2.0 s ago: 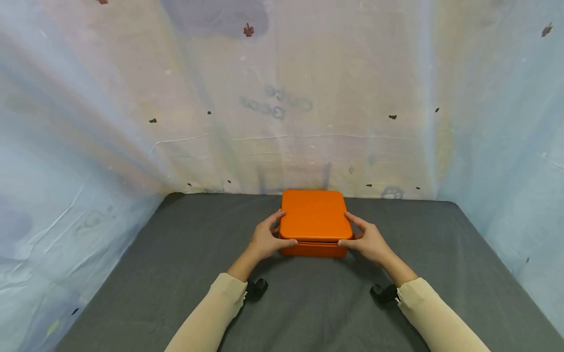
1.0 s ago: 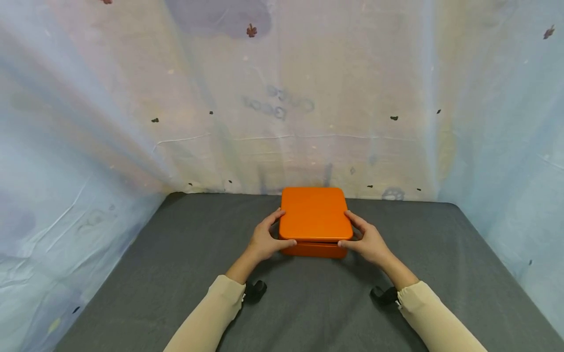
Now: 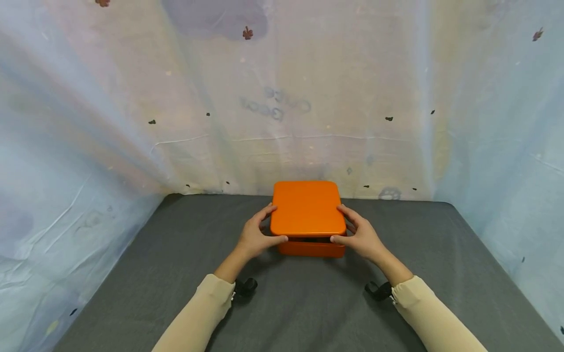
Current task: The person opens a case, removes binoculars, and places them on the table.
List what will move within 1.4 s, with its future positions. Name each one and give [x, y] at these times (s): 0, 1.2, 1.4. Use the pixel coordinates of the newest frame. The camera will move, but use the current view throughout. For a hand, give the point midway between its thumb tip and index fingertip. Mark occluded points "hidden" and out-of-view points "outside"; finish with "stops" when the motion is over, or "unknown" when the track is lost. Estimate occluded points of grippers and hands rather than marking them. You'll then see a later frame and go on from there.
orange square lid: [308, 207] [294, 204] [291, 204]
right hand: [333, 221] [318, 219] [315, 218]

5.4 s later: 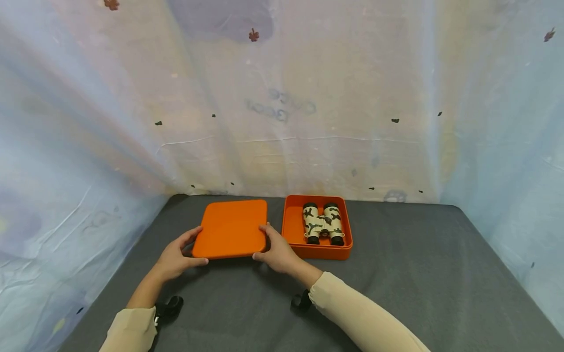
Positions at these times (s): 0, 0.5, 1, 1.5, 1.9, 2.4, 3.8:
orange square lid: [232, 228] [230, 233] [229, 235] [230, 238] stops
left hand: [200, 244] [199, 248] [199, 251] [199, 252] [200, 253] [201, 254] [214, 238]
right hand: [252, 241] [250, 245] [249, 247] [249, 250] [249, 252] [250, 254] [254, 264]

